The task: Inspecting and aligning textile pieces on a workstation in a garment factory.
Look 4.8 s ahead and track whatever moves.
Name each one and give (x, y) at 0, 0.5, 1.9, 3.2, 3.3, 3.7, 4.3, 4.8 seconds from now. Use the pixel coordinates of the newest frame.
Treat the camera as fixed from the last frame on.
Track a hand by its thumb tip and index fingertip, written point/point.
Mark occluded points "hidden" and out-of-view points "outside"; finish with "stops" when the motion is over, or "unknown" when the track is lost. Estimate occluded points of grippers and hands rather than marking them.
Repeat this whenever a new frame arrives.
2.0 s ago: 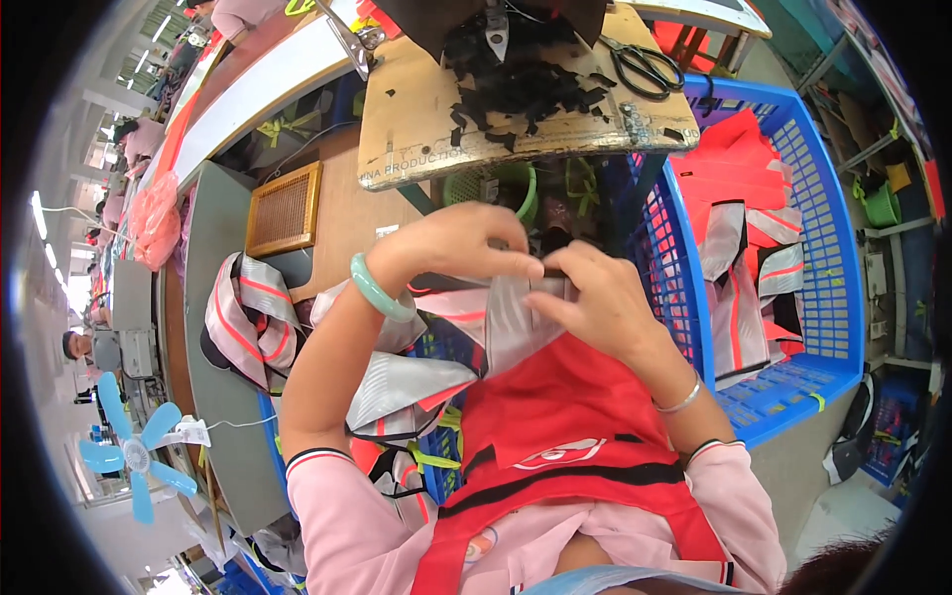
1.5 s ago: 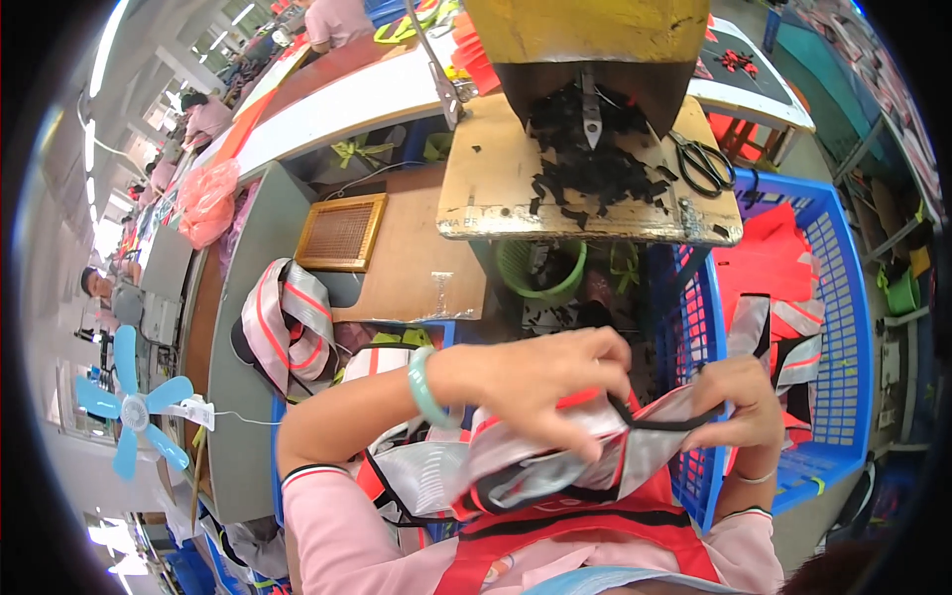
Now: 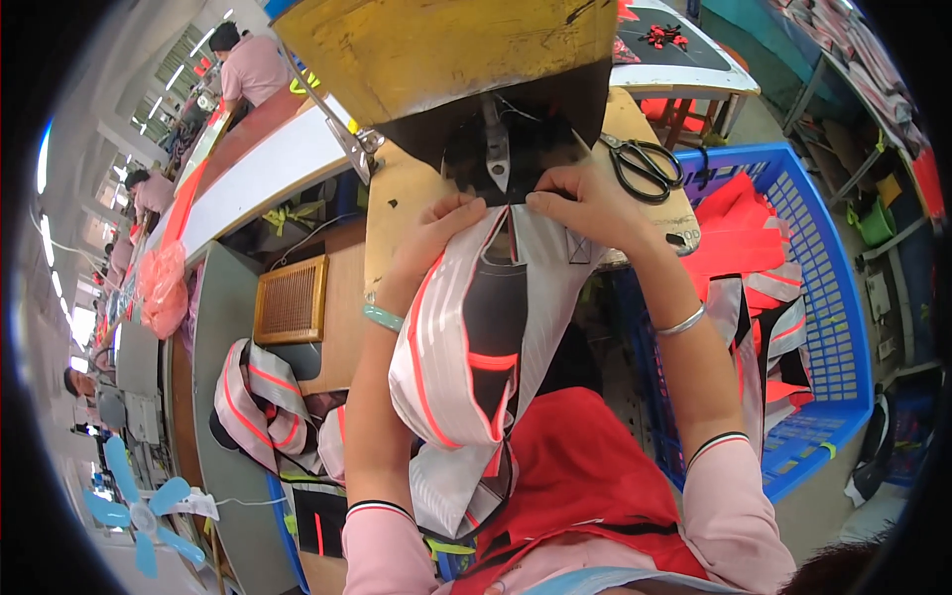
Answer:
silver and neon-red vest piece: (483, 327) (476, 313) (486, 380) (604, 410) (584, 410) (535, 346) (521, 314) (524, 308)
left hand: (475, 201)/(480, 206) (467, 198)/(476, 199) (392, 243)/(402, 261) (563, 346)/(561, 326) (548, 334)/(546, 313) (495, 251)/(490, 234) (487, 214)/(477, 200) (482, 197)/(471, 185)
right hand: (536, 204)/(540, 203) (530, 193)/(532, 191) (604, 249)/(603, 253) (631, 324)/(631, 308) (620, 319)/(620, 303) (560, 241)/(565, 229) (539, 198)/(546, 198) (533, 183)/(535, 183)

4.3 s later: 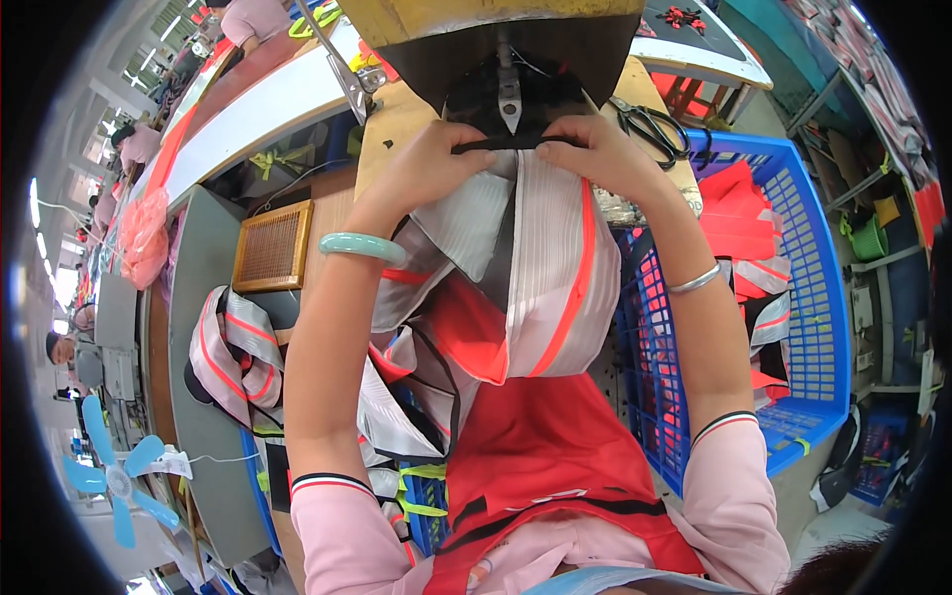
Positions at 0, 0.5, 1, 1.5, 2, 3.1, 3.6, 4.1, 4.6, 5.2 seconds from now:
silver and neon-red vest piece: (513, 268) (516, 261) (521, 301) (604, 353) (545, 335) (519, 274) (579, 350) (647, 370) (662, 376) (598, 317)
silver and neon-red vest piece: hidden hidden hidden hidden hidden hidden (319, 406) (319, 406) (483, 438) (466, 300)
left hand: (487, 161)/(476, 148) (483, 144)/(472, 133) (505, 209)/(499, 204) (556, 293)/(561, 268) (483, 247)/(482, 227) (471, 147)/(466, 142) (567, 301)/(566, 262) (560, 392)/(551, 373) (573, 346)/(565, 328) (502, 188)/(494, 181)
right hand: (543, 150)/(549, 152) (539, 133)/(539, 135) (603, 232)/(597, 207) (588, 290)/(586, 279) (564, 236)/(571, 221) (535, 138)/(543, 133) (577, 346)/(560, 251) (614, 372)/(630, 363) (646, 324)/(652, 312) (565, 173)/(583, 178)

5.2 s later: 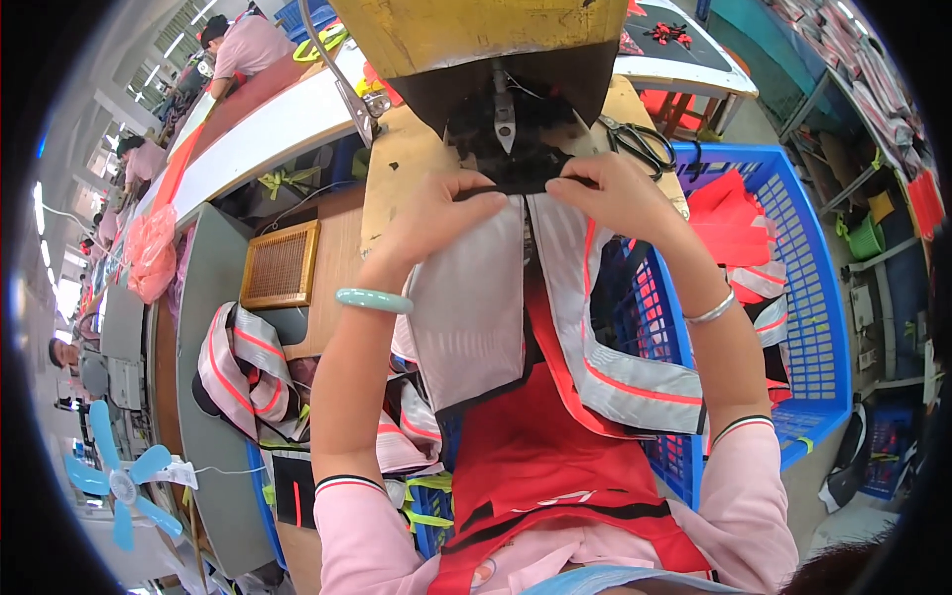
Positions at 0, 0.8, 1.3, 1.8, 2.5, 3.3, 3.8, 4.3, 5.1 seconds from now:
silver and neon-red vest piece: (595, 327) (589, 312) (623, 331) (749, 330) (732, 314) stops
silver and neon-red vest piece: (469, 312) (470, 295) (440, 331) (467, 415) (484, 427) (509, 352) (425, 383) (277, 454) (443, 448)
left hand: (499, 205)/(492, 199) (487, 162)/(481, 158) (409, 227)/(417, 224) (420, 433)/(424, 422) (492, 476)/(493, 463) (578, 406)/(576, 397) (461, 443)/(457, 428) (163, 554)/(164, 549) (585, 444)/(580, 432)
right hand: (556, 189)/(573, 194) (537, 150)/(552, 157) (739, 244)/(738, 244) unknown

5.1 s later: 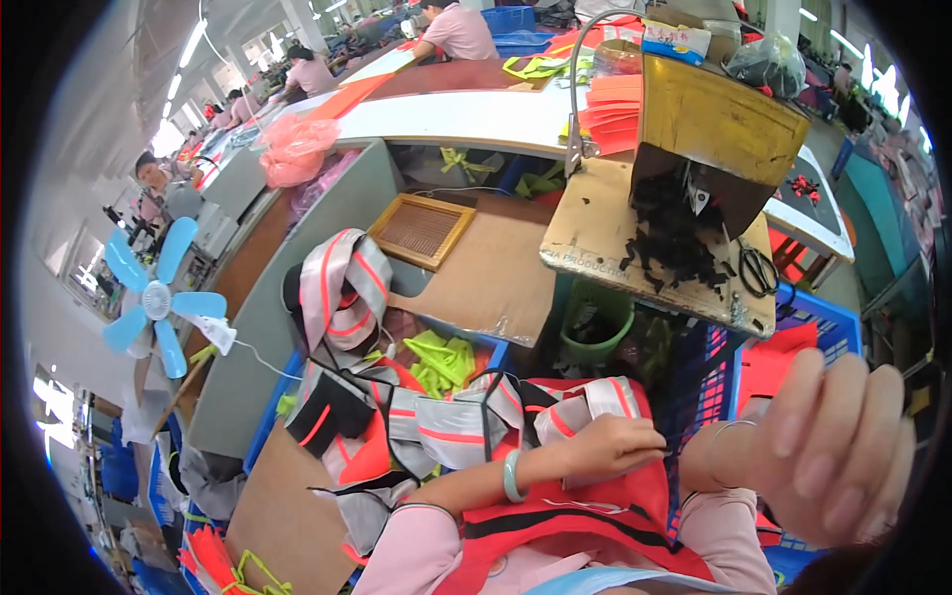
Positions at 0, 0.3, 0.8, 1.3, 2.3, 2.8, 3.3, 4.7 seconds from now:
silver and neon-red vest piece: (550, 416) (557, 408) (565, 407) (594, 374) (619, 400) (651, 343) (649, 310) (637, 321)
left hand: (654, 458)/(652, 449) (635, 459)/(634, 449) (597, 451)/(604, 434) (631, 391)/(630, 380) (649, 384)/(646, 373) (674, 292)/(674, 287) (666, 238)/(665, 238) (615, 212)/(619, 214)
right hand: (838, 533)/(843, 512) (533, 404)/(644, 429) (707, 517)/(742, 514) (662, 408)/(677, 341) (685, 386)/(688, 379) (708, 298)/(708, 294) (699, 248)/(696, 251) (731, 268)/(727, 271)

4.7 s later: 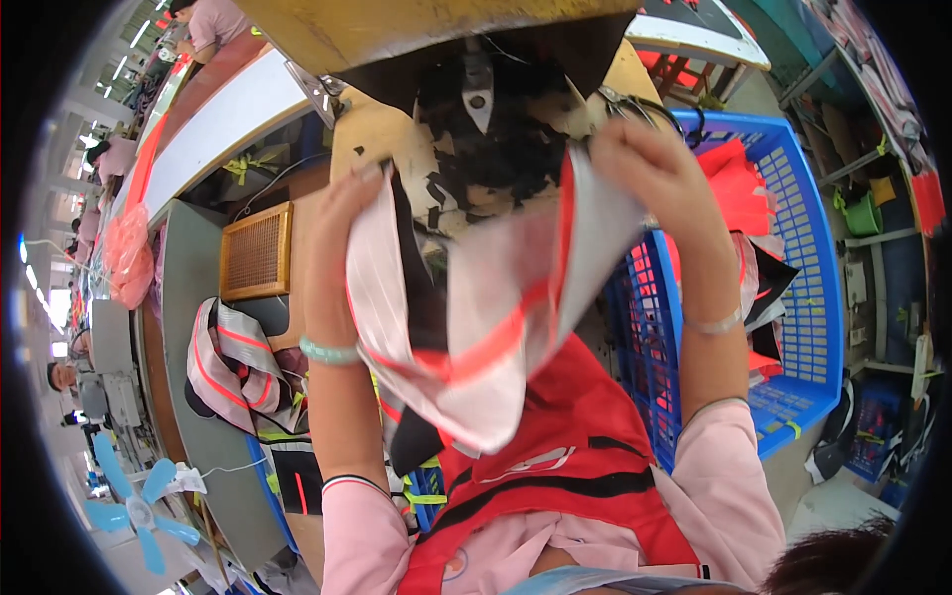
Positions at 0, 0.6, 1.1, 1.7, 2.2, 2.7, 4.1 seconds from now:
silver and neon-red vest piece: (476, 320) (489, 411) (560, 396) (531, 413) (503, 326) (485, 288) (497, 321)
left hand: (380, 173)/(394, 165) (524, 322)/(511, 304) (550, 340)/(558, 320) (537, 363)/(529, 342) (490, 234)/(477, 218) (478, 178)/(468, 173) (469, 226)/(460, 222)
right hand: (600, 172)/(597, 174) (520, 401)/(509, 371) (647, 329)/(648, 286) (572, 349)/(569, 326) (543, 229)/(547, 209) (525, 176)/(529, 169) (562, 243)/(563, 224)

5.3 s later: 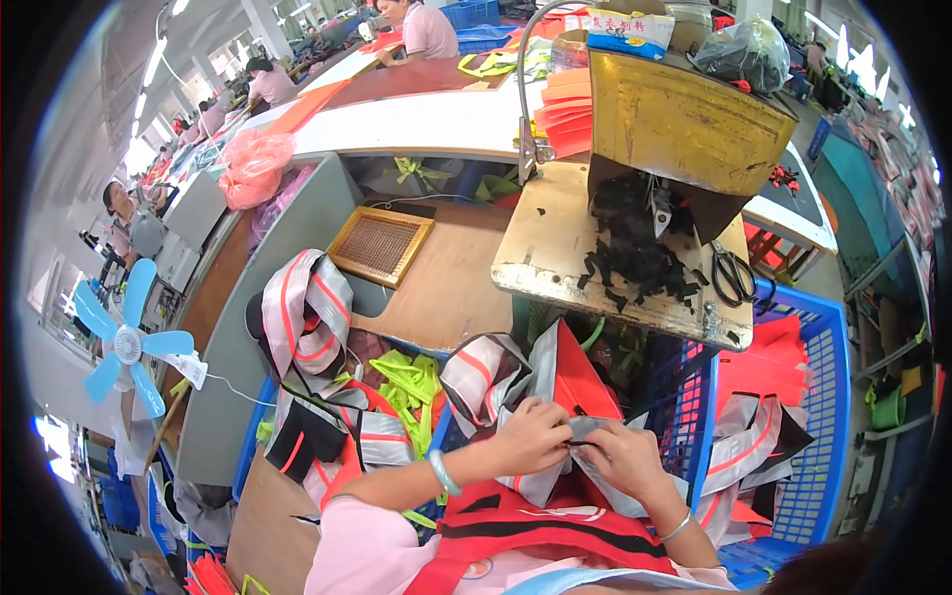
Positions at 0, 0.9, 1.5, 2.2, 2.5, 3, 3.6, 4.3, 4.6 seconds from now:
silver and neon-red vest piece: (558, 416) (610, 433) (635, 383) (630, 345) (630, 338) (613, 388) (600, 427) (569, 425) (579, 434)
left hand: (565, 452)/(570, 438) (615, 400)/(611, 386) (625, 299)/(619, 293) (625, 259)/(618, 249) (623, 247)/(620, 239) (558, 283)/(557, 282) (660, 430)/(641, 429) (590, 467)/(604, 444) (543, 463)/(558, 446)
right hand: (585, 452)/(591, 445) (652, 396)/(657, 394) (668, 301)/(674, 298) (668, 260)/(672, 261) (671, 249)/(676, 249) (744, 327)/(742, 326) (598, 469)/(591, 448) (612, 465)/(613, 456) (569, 469)/(569, 452)

